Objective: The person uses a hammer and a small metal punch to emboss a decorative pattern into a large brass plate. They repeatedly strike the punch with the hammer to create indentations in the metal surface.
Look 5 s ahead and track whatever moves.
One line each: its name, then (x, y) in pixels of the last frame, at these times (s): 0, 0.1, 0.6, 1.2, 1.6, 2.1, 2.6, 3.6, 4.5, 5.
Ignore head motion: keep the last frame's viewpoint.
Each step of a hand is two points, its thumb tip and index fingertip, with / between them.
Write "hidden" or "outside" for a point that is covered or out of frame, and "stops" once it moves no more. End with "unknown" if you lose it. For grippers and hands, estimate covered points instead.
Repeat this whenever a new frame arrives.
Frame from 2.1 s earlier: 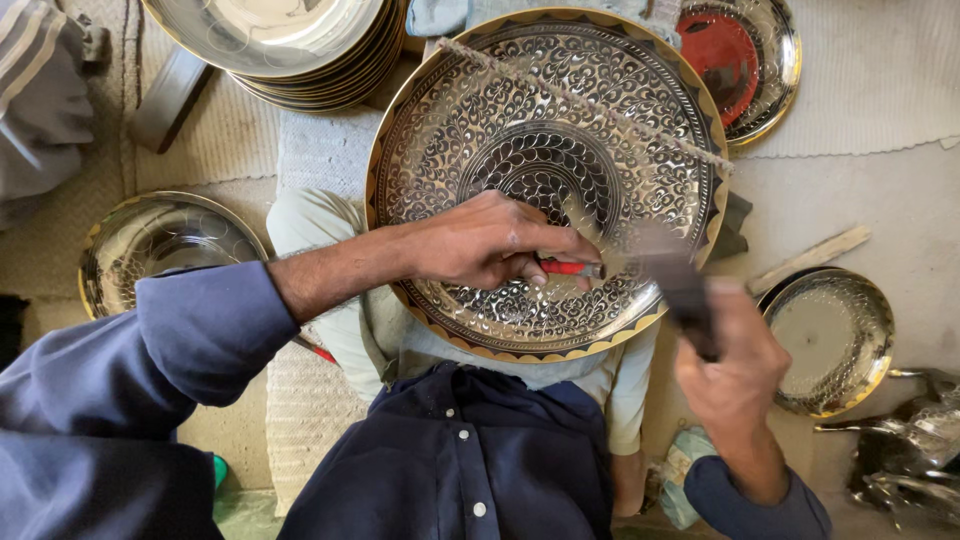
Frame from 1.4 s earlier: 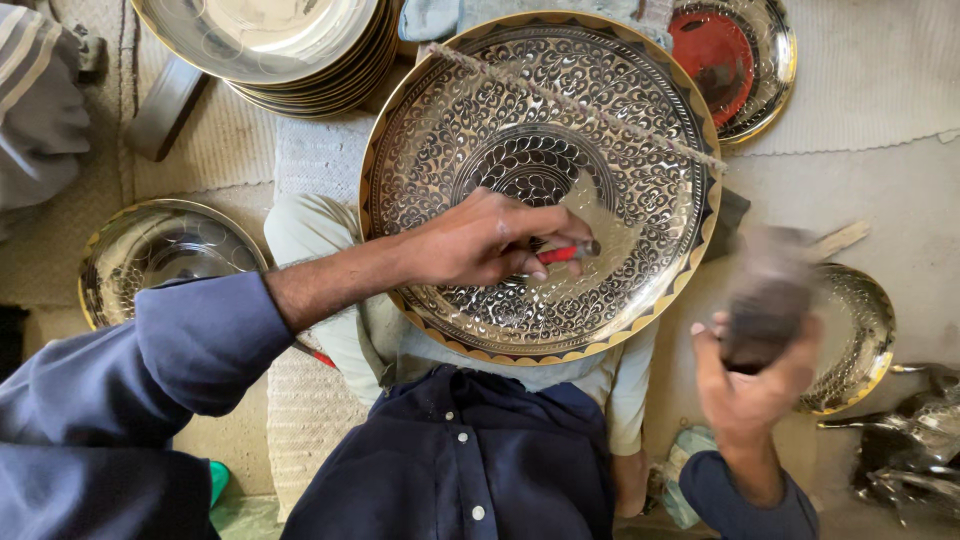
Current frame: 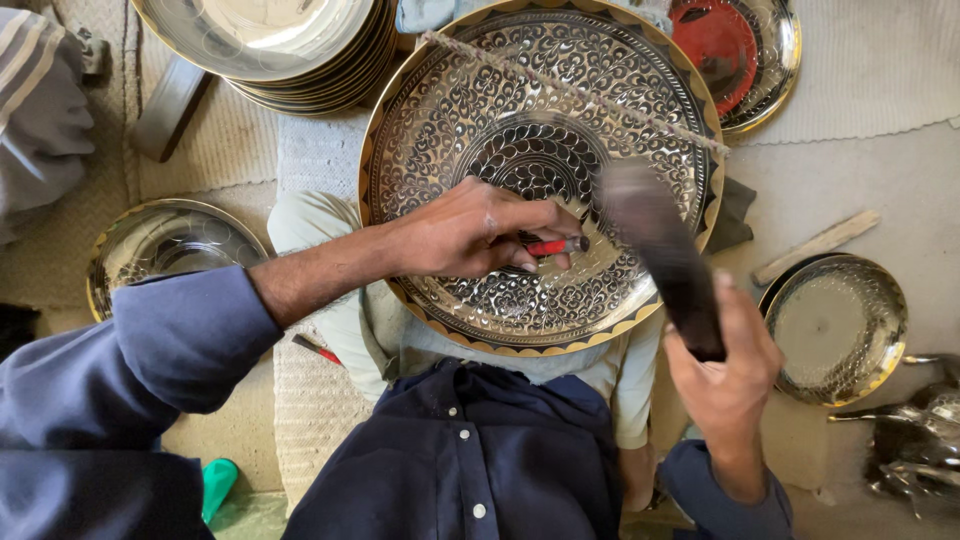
small metal punch with red grip: (554, 247) (556, 246) (558, 243) (555, 248) (551, 248) (550, 252) (551, 255) (552, 261) (442, 72) (539, 158)
dark wooden bat-shaped hammer: (670, 262) (738, 261) (670, 272) (668, 270) (648, 269) (688, 288) (737, 280) (654, 291) (816, 394) (807, 277)
left hand: (534, 261)/(577, 229) (531, 259)/(579, 228) (531, 260)/(585, 224) (527, 254)/(578, 228) (524, 261)/(579, 225) (531, 266)/(577, 234) (527, 265)/(584, 236) (522, 267)/(578, 247) (465, 110)/(435, 45) (554, 180)/(543, 122)
right hand: (676, 326)/(722, 280) (671, 322)/(721, 270) (675, 320)/(737, 261) (674, 322)/(734, 262) (667, 331)/(700, 266) (670, 334)/(732, 277) (661, 341)/(716, 279) (669, 335)/(728, 291) (677, 338)/(776, 332) (680, 314)/(743, 277)

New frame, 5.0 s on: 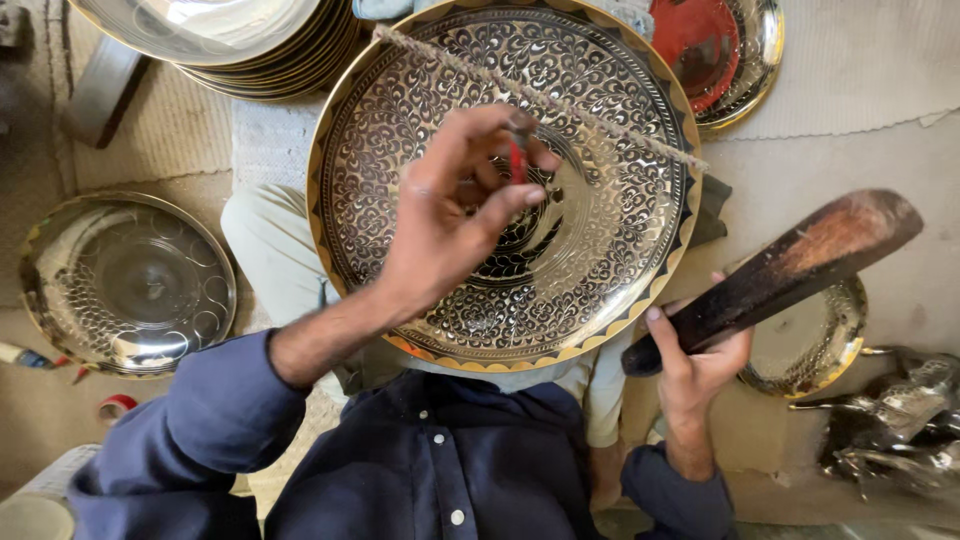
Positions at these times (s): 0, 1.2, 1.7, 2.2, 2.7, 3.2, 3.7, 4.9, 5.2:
small metal punch with red grip: (518, 156) (525, 186) (532, 185) (536, 180) (538, 183) (539, 183) (545, 183) (552, 194) (557, 186)
dark wooden bat-shaped hammer: (777, 279) (597, 89) (587, 88) (683, 43) (652, 75) (749, 36) (677, 52) (630, 152) (637, 122)
left hand: (533, 179)/(522, 118) (541, 200)/(524, 151) (538, 204)/(522, 154) (543, 202)/(534, 152) (546, 201)/(539, 153) (548, 204)/(539, 153) (548, 205)/(540, 166) (555, 208)/(550, 155) (551, 213)/(555, 165)
right hand: (655, 313)/(716, 278) (684, 167)/(692, 33) (703, 156)/(632, 56) (719, 149)/(709, 41) (719, 163)/(712, 74) (696, 166)/(689, 24) (702, 170)/(693, 38) (731, 182)/(652, 111) (713, 187)/(703, 72)

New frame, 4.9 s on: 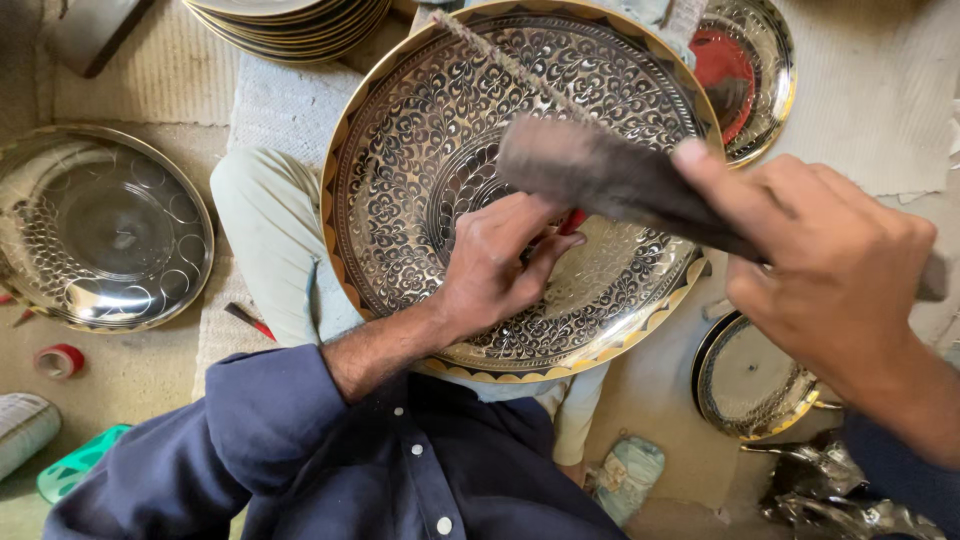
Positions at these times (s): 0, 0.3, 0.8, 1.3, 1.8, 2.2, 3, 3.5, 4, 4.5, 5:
small metal punch with red grip: (574, 220) (581, 214) (584, 221) (579, 222) (588, 224) (585, 231) (589, 229) (592, 234) (585, 242) (590, 244) (592, 248)
dark wooden bat-shaped hammer: (660, 192) (675, 166) (757, 146) (661, 202) (712, 182) (686, 211) (728, 194) (810, 182) (660, 230) (673, 229) (677, 233)
left hand: (573, 234)/(581, 183) (568, 238)/(585, 193) (567, 242)/(591, 188) (567, 241)/(591, 188) (562, 248)/(596, 194) (562, 248)/(600, 195) (563, 251)/(602, 199) (559, 256)/(600, 209) (569, 256)/(613, 206) (565, 261)/(612, 217) (563, 263)/(614, 224)
right hand: (751, 237)/(694, 158) (735, 240)/(757, 132) (733, 248)/(812, 129) (746, 256)/(716, 166) (726, 263)/(795, 166) (732, 256)/(796, 172) (719, 272)/(796, 178) (720, 277)/(830, 181) (737, 278)/(729, 217) (733, 284)/(739, 216) (717, 281)/(746, 233)

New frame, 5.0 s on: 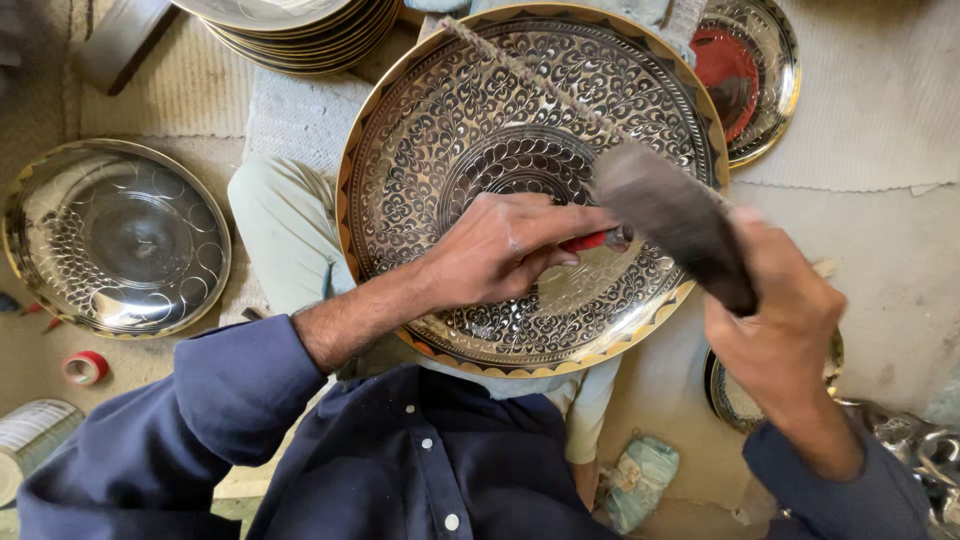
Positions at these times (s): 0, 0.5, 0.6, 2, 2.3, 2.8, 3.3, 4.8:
dark wooden bat-shaped hammer: (679, 225) (771, 224) (735, 240) (803, 323) (861, 377) (704, 253) (675, 244) (791, 245)
right hand: (722, 273)/(748, 222) (714, 296)/(768, 238) (721, 280)/(744, 246) (689, 339)/(789, 325) (777, 363)/outside (727, 315)/(764, 250) (725, 319)/(767, 252) (696, 317)/(769, 250)

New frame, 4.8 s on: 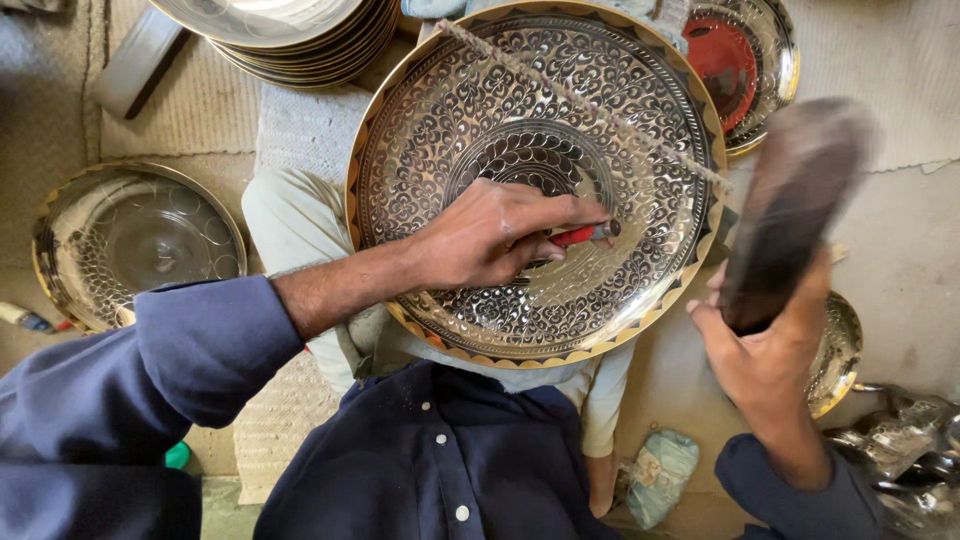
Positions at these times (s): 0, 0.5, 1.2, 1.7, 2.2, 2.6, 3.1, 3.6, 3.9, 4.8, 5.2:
small metal punch with red grip: (582, 234) (570, 239) (580, 240) (583, 248) (585, 251) (566, 216) (580, 239) (580, 246) stops
dark wooden bat-shaped hammer: (786, 222) (659, 249) (679, 260) (704, 269) (790, 266) (774, 338) (804, 344) (774, 322) (667, 276) (679, 283) (676, 285)
left hand: (561, 262)/(600, 215) (557, 257)/(603, 213) (553, 258)/(611, 215) (548, 256)/(609, 219) (554, 264)/(615, 226) (551, 245)/(588, 189) (557, 266)/(608, 223) (561, 268)/(607, 231) (551, 256)/(605, 228) (556, 263)/(608, 232) (553, 265)/(618, 233)
right hand: (696, 301)/(762, 228) (700, 295)/(749, 247) (699, 306)/(760, 249) (697, 312)/(745, 255) (694, 323)/(760, 265) (660, 340)/(764, 326) (678, 359)/(782, 358) (717, 355)/(802, 328) (701, 337)/(766, 285) (683, 339)/(758, 283) (687, 337)/(759, 284)

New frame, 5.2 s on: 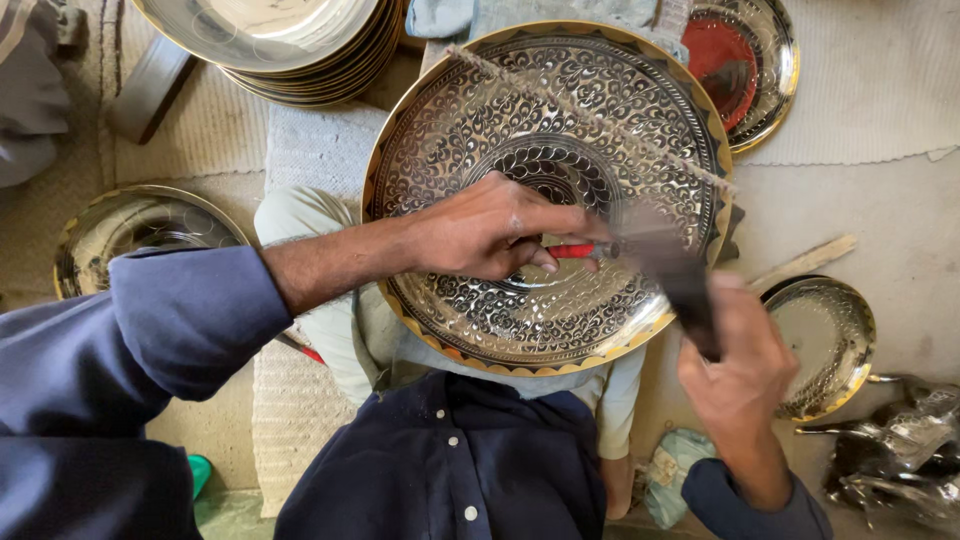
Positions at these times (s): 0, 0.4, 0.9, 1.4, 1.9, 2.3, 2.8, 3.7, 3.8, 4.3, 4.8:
dark wooden bat-shaped hammer: (677, 282) (736, 273) (754, 274) (657, 282) (700, 294) (666, 299) (681, 314) (739, 326) (699, 307) (738, 293) (732, 288)
left hand: (551, 265)/(612, 231) (555, 268)/(611, 234) (550, 267)/(609, 235) (544, 265)/(610, 237) (542, 271)/(608, 242) (538, 269)/(609, 247) (540, 262)/(610, 235) (546, 267)/(602, 236) (547, 266)/(604, 235) (555, 273)/(611, 241) (531, 256)/(599, 240)
right hand: (691, 333)/(758, 276) (685, 327)/(726, 275) (688, 325)/(726, 280) (683, 334)/(736, 282) (671, 343)/(727, 284) (666, 347)/(732, 299) (654, 365)/(728, 320) (678, 365)/(754, 336) (668, 362)/(725, 319) (671, 349)/(762, 292) (683, 344)/(730, 288)

